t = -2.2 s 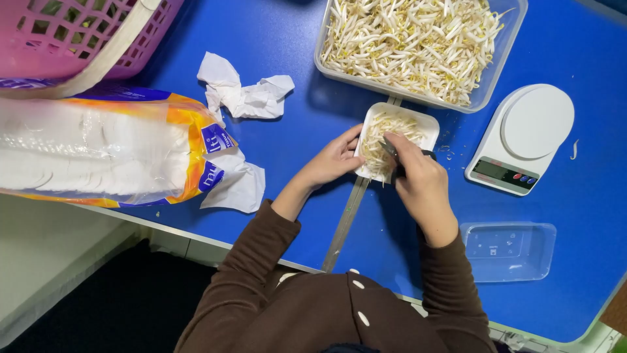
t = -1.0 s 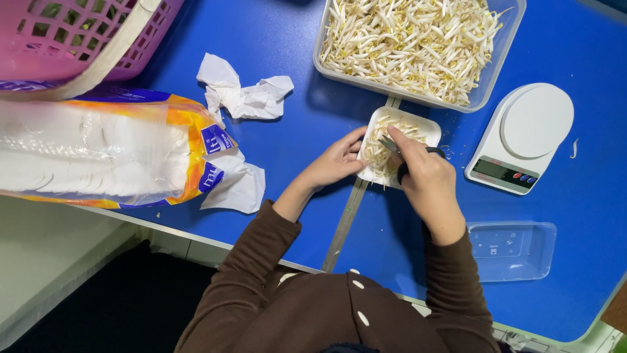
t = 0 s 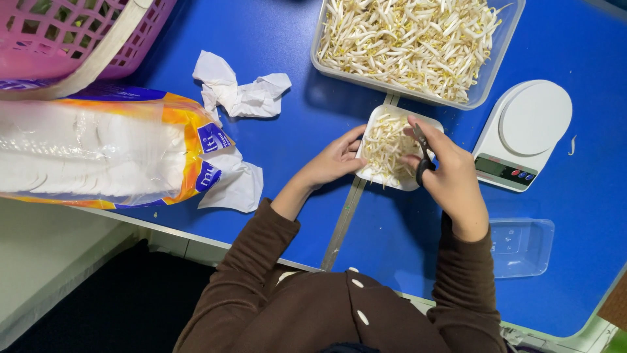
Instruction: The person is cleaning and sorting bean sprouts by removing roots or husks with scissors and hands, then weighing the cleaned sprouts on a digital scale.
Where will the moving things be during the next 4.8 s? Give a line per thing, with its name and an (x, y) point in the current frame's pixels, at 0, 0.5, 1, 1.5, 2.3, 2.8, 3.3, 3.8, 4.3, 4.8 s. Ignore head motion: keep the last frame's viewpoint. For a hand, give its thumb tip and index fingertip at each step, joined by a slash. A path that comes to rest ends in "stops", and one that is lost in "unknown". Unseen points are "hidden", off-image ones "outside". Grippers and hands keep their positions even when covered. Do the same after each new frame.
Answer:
white foam tray of bean sprouts: (400, 147) (399, 143) (399, 141) (400, 146) (402, 148) (406, 154) (409, 159) (412, 158) (407, 152) (407, 153)
black-handled scissors: (424, 153) (447, 162) (438, 168) (402, 153) (444, 154) (427, 166) (417, 164) (507, 184) (514, 254) (472, 209)
small bunch of bean sprouts: hidden hidden hidden hidden hidden hidden hidden (471, 181) (493, 248) (490, 246)
left hand: (370, 163)/(376, 121) (367, 160)/(372, 119) (370, 162)/(372, 118) (371, 165)/(375, 123) (372, 165)/(377, 124) (377, 171)/(382, 130) (380, 175)/(388, 134) (381, 173)/(388, 137) (378, 168)/(383, 131) (378, 172)/(383, 130)
right hand: (402, 155)/(408, 114) (432, 169)/(441, 140) (414, 165)/(434, 134) (395, 157)/(395, 124) (424, 150)/(430, 118) (416, 164)/(415, 131) (421, 165)/(411, 136) (465, 183)/(494, 142) (492, 251)/(516, 225) (447, 200)/(474, 171)

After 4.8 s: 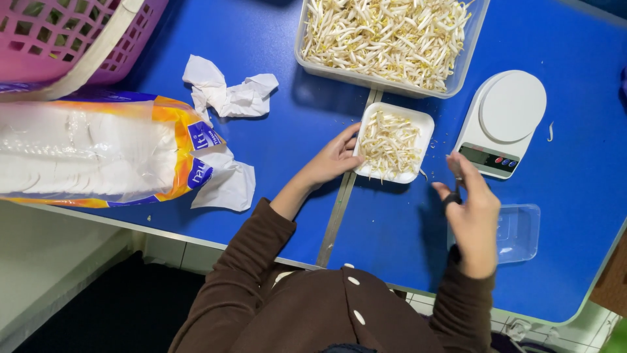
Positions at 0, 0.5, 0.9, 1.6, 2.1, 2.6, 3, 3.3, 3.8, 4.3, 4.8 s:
black-handled scissors: (457, 190) (394, 151) (422, 149) (483, 161) (516, 235) (439, 171) (436, 173) (509, 220) (426, 183) (417, 155) (391, 159)
small bunch of bean sprouts: hidden hidden hidden (441, 158) (476, 224) hidden hidden hidden hidden hidden hidden
right hand: (433, 183)/(456, 153) (392, 156)/(390, 126) (401, 151)/(413, 115) (444, 163)/(471, 125) (488, 232)/(509, 213) (427, 173)/(439, 151) (426, 173)/(435, 152) (488, 219)/(505, 204) (414, 171)/(421, 160) (402, 154)/(409, 132) (389, 164)/(384, 140)

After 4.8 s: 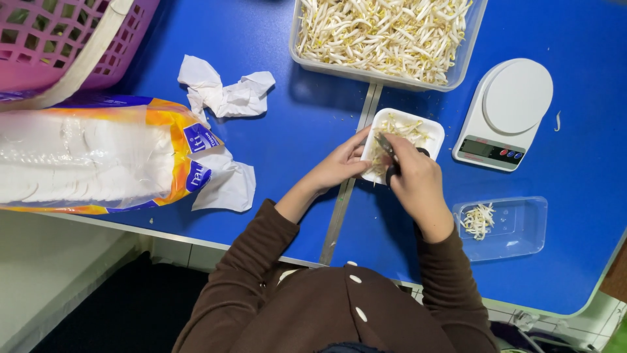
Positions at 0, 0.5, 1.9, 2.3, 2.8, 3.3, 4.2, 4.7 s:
black-handled scissors: (392, 157) (398, 151) (434, 150) (412, 142) (497, 184) (513, 240) (455, 170) (439, 183)
pinch of bean sprouts: hidden hidden hidden hidden (460, 170) (482, 220) hidden hidden
left hand: (373, 165)/(376, 124) (367, 162)/(371, 119) (371, 163)/(373, 119) (371, 165)/(379, 124) (371, 162)/(374, 123) (371, 160)/(373, 120) (389, 194)/(375, 117) (373, 151)/(368, 116)
right hand: (390, 161)/(384, 137) (399, 155)/(391, 133) (422, 148)/(424, 122) (405, 142)/(402, 119) (467, 174)/(482, 155) (485, 238)/(493, 221) (435, 166)/(449, 146) (419, 171)/(439, 156)

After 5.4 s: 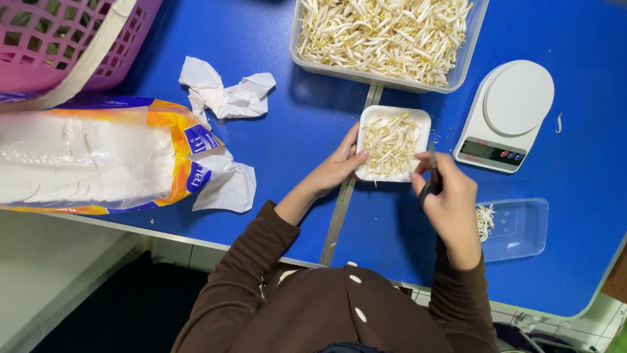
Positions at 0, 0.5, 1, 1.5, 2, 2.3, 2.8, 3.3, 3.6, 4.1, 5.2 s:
white foam tray of bean sprouts: (393, 143) (393, 140) (398, 147) (397, 151) (400, 153) (397, 151) (399, 149) (395, 146) (393, 144) (394, 150) (545, 97)
black-handled scissors: (433, 176) (387, 172) (419, 162) (408, 154) (399, 163) (452, 155) (446, 165) (431, 172) (424, 176) (440, 168) (598, 114)
left hand: (368, 151)/(366, 118) (369, 148)/(365, 118) (371, 155)/(371, 121) (372, 156)/(375, 124) (374, 157)/(379, 126) (371, 154)/(374, 122) (381, 169)/(373, 118) (386, 192)/(358, 108) (381, 177)/(357, 102) (372, 153)/(363, 106) (364, 153)/(374, 117)
right hand: (413, 175)/(417, 159) (373, 176)/(382, 159) (398, 167)/(403, 149) (403, 156)/(405, 135) (388, 162)/(389, 143) (433, 148)/(444, 127) (425, 164)/(444, 134) (406, 181)/(435, 131) (395, 185)/(434, 129) (416, 167)/(438, 140) (566, 109)/(587, 97)

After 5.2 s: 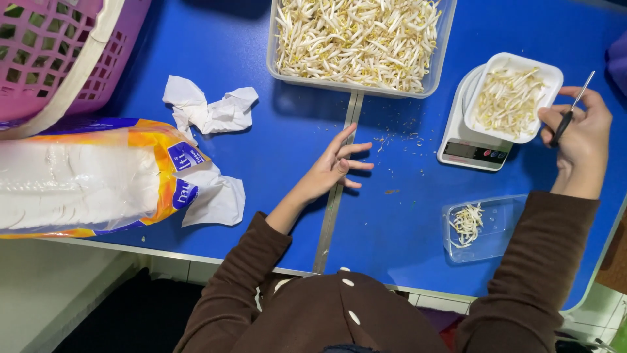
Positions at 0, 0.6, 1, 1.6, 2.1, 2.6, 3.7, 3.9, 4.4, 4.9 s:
black-handled scissors: (570, 111) (562, 107) (564, 107) (588, 135) (580, 165) (505, 228) (494, 221) (497, 222) (553, 228) (604, 97)
pinch of bean sprouts: hidden hidden hidden hidden hidden hidden (476, 212) (478, 212) (517, 214) (557, 91)
left hand: (344, 161)/(355, 125) (346, 159)/(355, 126) (348, 161)/(361, 132) (349, 159)/(364, 135) (351, 156)/(366, 135) (349, 158)/(365, 138) stops
right hand: (539, 107)/(558, 95) (531, 107)/(547, 91) (533, 104)/(554, 90) (559, 126)/(585, 109) (547, 155)/(575, 142) (479, 228)/(497, 227) (474, 215)/(485, 213) (477, 217)/(486, 214) (526, 219)/(544, 219) (563, 90)/(590, 86)

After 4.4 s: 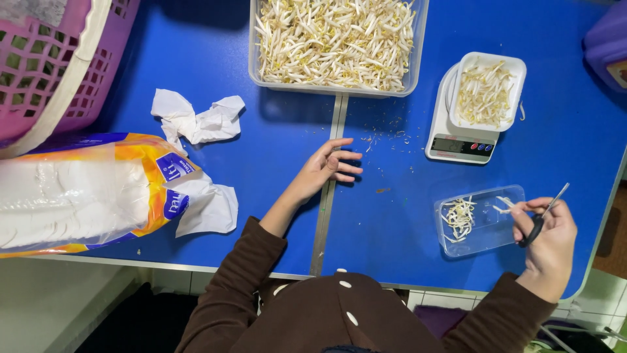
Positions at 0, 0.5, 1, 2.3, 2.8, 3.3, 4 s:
black-handled scissors: (542, 217) (579, 86) (573, 112) (556, 154) (467, 222) (500, 226) (495, 220)
pinch of bean sprouts: (506, 205) (534, 82) hidden hidden hidden hidden hidden
left hand: (337, 157)/(353, 142) (338, 158)/(354, 142) (338, 157)/(353, 141) (339, 155)/(354, 139) (338, 152)/(354, 140) (339, 155)/(353, 141) (444, 222)/(425, 205)
right hand: (515, 210)/(532, 209) (540, 81)/(564, 76) (539, 115)/(562, 110) (523, 151)/(547, 145) (453, 219)/(472, 212) (476, 216)/(491, 213) (470, 213)/(485, 207)

